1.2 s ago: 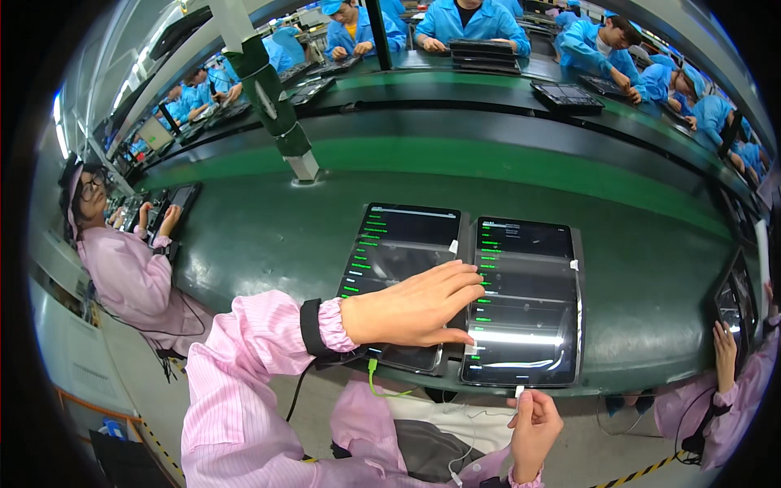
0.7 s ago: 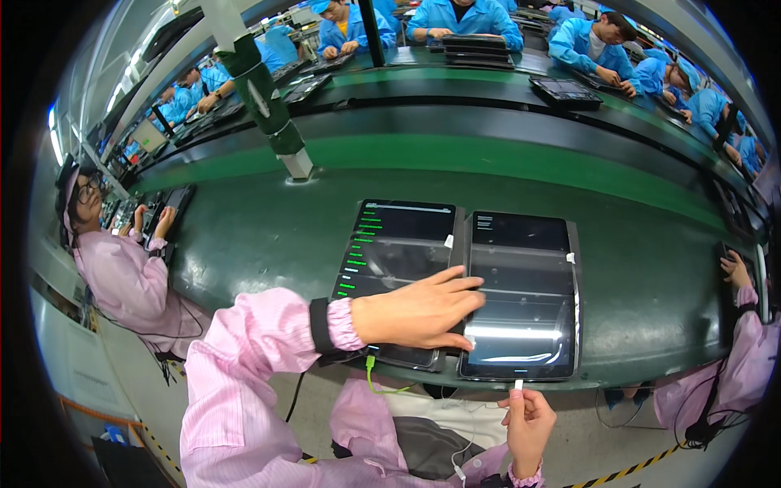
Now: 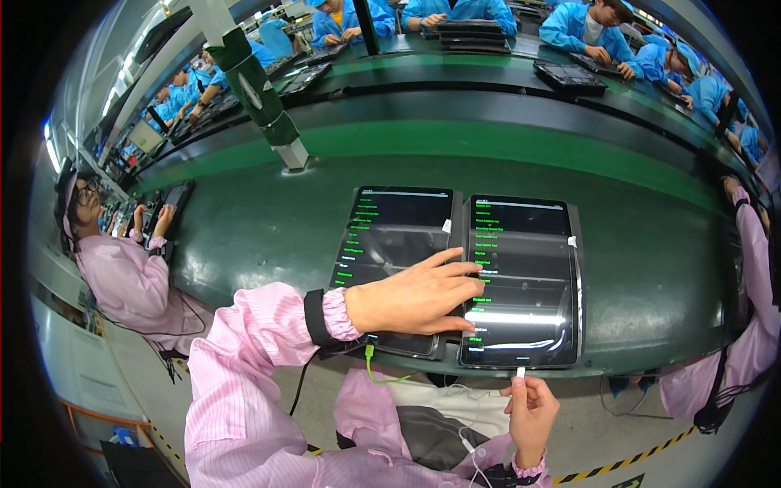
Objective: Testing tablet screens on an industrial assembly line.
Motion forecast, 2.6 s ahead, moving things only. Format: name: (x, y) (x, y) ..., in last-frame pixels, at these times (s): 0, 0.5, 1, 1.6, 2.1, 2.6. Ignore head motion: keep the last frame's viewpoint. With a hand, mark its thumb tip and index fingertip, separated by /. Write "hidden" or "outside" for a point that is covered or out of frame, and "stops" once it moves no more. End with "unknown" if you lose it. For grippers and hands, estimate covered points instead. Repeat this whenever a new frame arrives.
white earphone cable with plug: (521, 373) (520, 374) (521, 373) (522, 374) (524, 373) (486, 398)
left hand: (468, 333)/(478, 290) (457, 325)/(465, 285) (459, 326)/(474, 269) (463, 365)/(484, 323) (488, 365)/(523, 318) (434, 348)/(437, 260)
right hand: (516, 380)/(513, 382) (516, 380)/(513, 382) (515, 381)/(509, 384) (517, 380)/(508, 385) (518, 382)/(508, 388) (478, 400)/(472, 403)

